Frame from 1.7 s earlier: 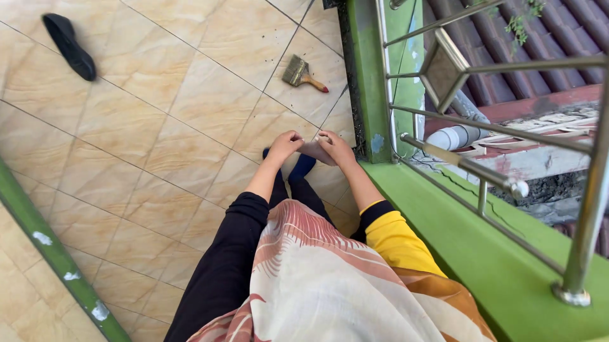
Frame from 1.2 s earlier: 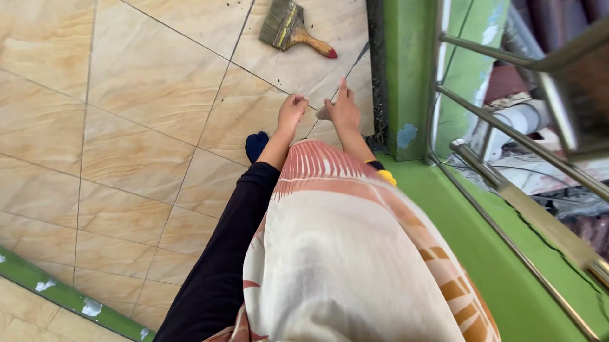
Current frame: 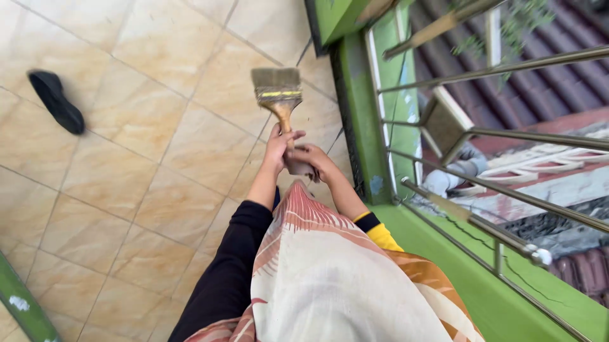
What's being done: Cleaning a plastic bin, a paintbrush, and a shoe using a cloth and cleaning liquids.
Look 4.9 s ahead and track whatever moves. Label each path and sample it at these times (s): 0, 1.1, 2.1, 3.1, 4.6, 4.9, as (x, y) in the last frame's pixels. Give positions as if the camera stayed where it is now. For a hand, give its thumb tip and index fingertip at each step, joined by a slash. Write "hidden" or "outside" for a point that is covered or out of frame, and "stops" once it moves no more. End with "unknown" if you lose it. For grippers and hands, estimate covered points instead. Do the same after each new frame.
wide wooden-handled paintbrush: (281, 106) (241, 231) (190, 175) (191, 179) outside outside
small pinkish-grey cloth: (299, 165) (266, 234) outside outside outside outside
left hand: (294, 131)/(291, 123) (243, 336)/(241, 325) (194, 307)/(222, 274) (169, 307)/(221, 272) outside outside
right hand: (293, 147)/(295, 149) (289, 265)/(249, 264) outside outside outside outside

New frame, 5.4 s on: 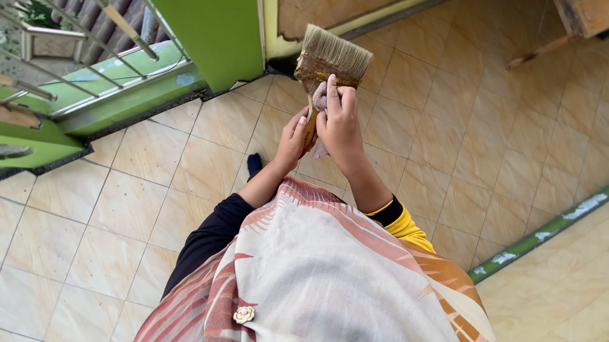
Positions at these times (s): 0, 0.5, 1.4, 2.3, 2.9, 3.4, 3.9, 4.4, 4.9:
wide wooden-handled paintbrush: (323, 80) (373, 59) (439, 22) (525, 29) (571, 10) outside outside outside outside
small pinkish-grey cloth: (321, 103) (397, 80) (469, 11) (531, 29) (585, 32) outside outside outside outside
left hand: (305, 117)/(316, 106) (348, 81)/(363, 76) (412, 43)/(422, 37) (497, 36)/(505, 40) (550, 11)/(561, 25) outside outside outside outside
right hand: (326, 110)/(332, 76) (401, 87)/(422, 50) (465, 23)/outside (529, 39)/(545, 18) (586, 31)/outside outside outside outside outside

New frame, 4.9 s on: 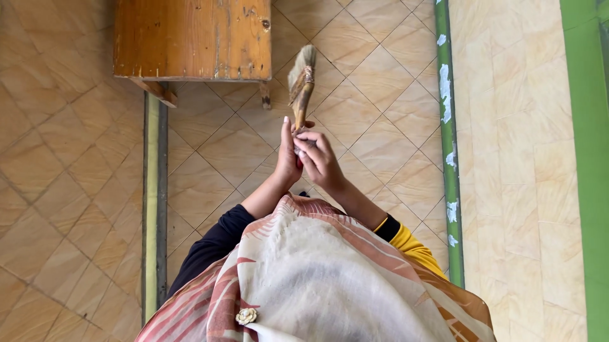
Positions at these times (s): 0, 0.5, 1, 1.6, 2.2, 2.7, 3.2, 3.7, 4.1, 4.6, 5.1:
wide wooden-handled paintbrush: (302, 95) (306, 26) outside outside outside outside outside outside outside outside outside
small pinkish-grey cloth: (302, 143) (308, 63) outside outside outside outside outside outside outside outside outside
left hand: (285, 120)/(310, 127) (290, 50)/(322, 48) outside outside outside outside outside outside outside outside outside
right hand: (302, 151)/(296, 140) (309, 82)/(310, 57) outside outside outside outside outside outside outside outside outside

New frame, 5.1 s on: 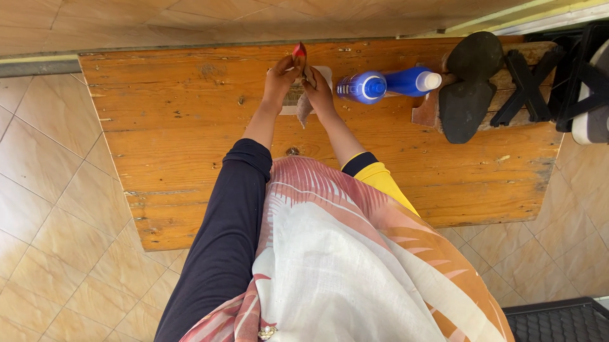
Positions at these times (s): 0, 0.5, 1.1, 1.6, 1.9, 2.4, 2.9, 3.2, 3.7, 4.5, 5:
wide wooden-handled paintbrush: (298, 76) (299, 67) (305, 87) (305, 87) (305, 87) (305, 87) hidden hidden hidden hidden hidden
small pinkish-grey cloth: (304, 105) (305, 100) (288, 155) (179, 245) (109, 333) outside outside outside outside outside outside
left hand: (299, 67)/(299, 59) (301, 68)/(293, 50) (272, 146)/(253, 122) (185, 253)/(149, 249) (117, 336)/outside outside outside outside outside outside outside
right hand: (303, 79)/(305, 64) (304, 77)/(307, 58) (287, 140)/(297, 116) (176, 254)/(169, 233) (114, 337)/(91, 328) outside outside outside outside outside outside

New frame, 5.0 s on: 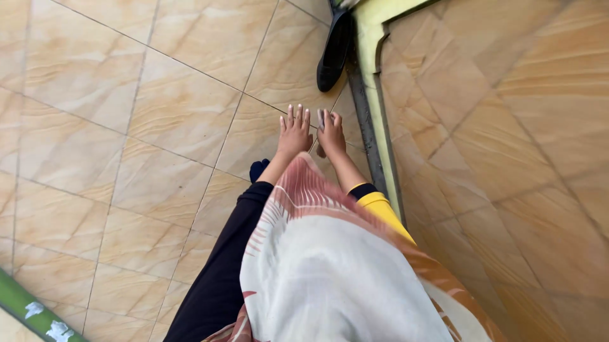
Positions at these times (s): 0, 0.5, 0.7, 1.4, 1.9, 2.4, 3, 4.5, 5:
small pinkish-grey cloth: (321, 128) (324, 94) (326, 99) (349, 220) outside hidden hidden hidden hidden
black leather loafer: (335, 51) (335, 51) (340, 75) (299, 140) outside outside outside hidden hidden
left hand: (311, 135)/(307, 108) (305, 116)/(307, 95) (308, 117)/(308, 97) (297, 162)/(315, 149) outside outside outside unknown
right hand: (321, 126)/(325, 108) (325, 96)/(331, 73) (328, 95)/(329, 87) (339, 192)/(336, 161) unknown

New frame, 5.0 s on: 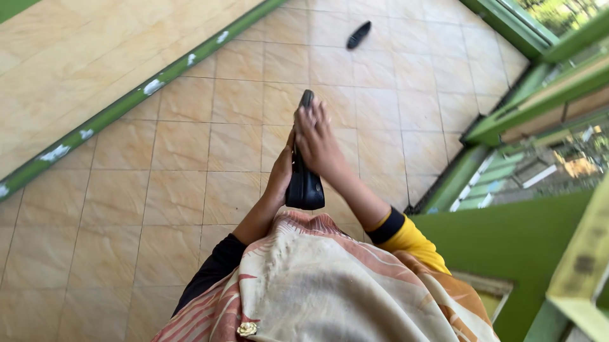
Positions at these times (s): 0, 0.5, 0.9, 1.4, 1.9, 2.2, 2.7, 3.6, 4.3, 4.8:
small pinkish-grey cloth: (305, 116) (302, 102) (282, 144) (222, 182) (154, 258) (76, 291) (33, 322) outside outside outside
black leather loafer: (304, 157) (316, 164) (302, 189) (247, 208) (139, 270) (96, 325) (56, 335) outside (68, 264) (68, 279)
left hand: (289, 143)/(295, 129) (318, 167)/(301, 144) (307, 190)/(279, 167) (245, 220)/(240, 199) (131, 303)/(149, 263) outside/(110, 301) outside/(61, 317) outside (34, 285)/(59, 276) (27, 307)/(56, 290)
right hand: (297, 137)/(300, 109) (304, 109)/(298, 89) (287, 154)/(275, 143) (228, 188)/(205, 170) (129, 256)/(113, 229) (27, 290)/(20, 277) outside outside outside outside

